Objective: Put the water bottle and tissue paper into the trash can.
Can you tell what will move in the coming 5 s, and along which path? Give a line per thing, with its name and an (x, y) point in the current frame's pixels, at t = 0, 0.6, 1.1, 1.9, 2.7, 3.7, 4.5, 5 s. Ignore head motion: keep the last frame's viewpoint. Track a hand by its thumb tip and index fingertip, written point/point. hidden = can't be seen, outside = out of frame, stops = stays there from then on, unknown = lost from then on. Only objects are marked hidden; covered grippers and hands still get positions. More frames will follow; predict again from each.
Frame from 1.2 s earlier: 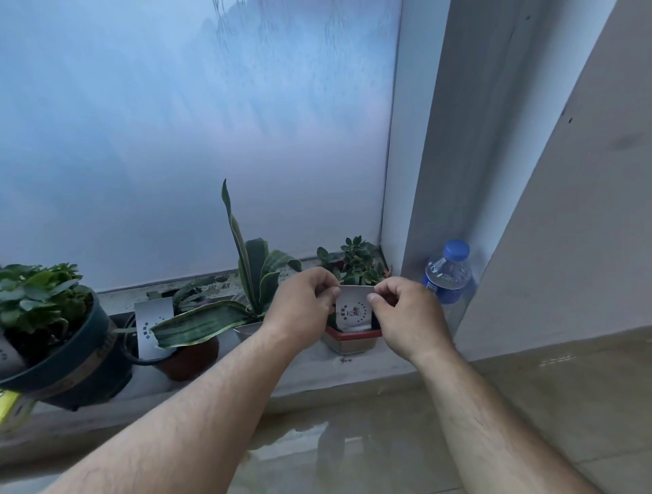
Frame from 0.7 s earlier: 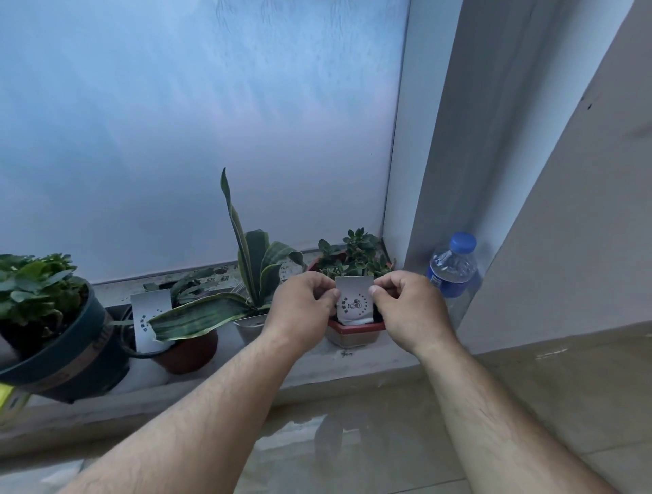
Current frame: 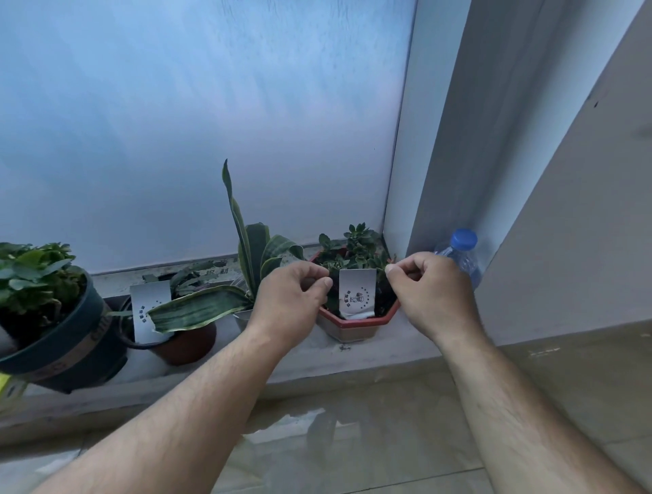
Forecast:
clear water bottle with blue cap: (458, 265) (439, 283) (279, 383) outside outside stops
yellow tissue pack: (8, 390) (8, 390) (8, 390) (8, 390) outside outside stops
left hand: (326, 275)/(330, 274) (313, 267)/(317, 264) (221, 282)/(223, 279) outside outside outside outside outside
right hand: (391, 263)/(391, 279) (439, 258)/(441, 237) (263, 326)/(268, 313) outside outside outside outside outside

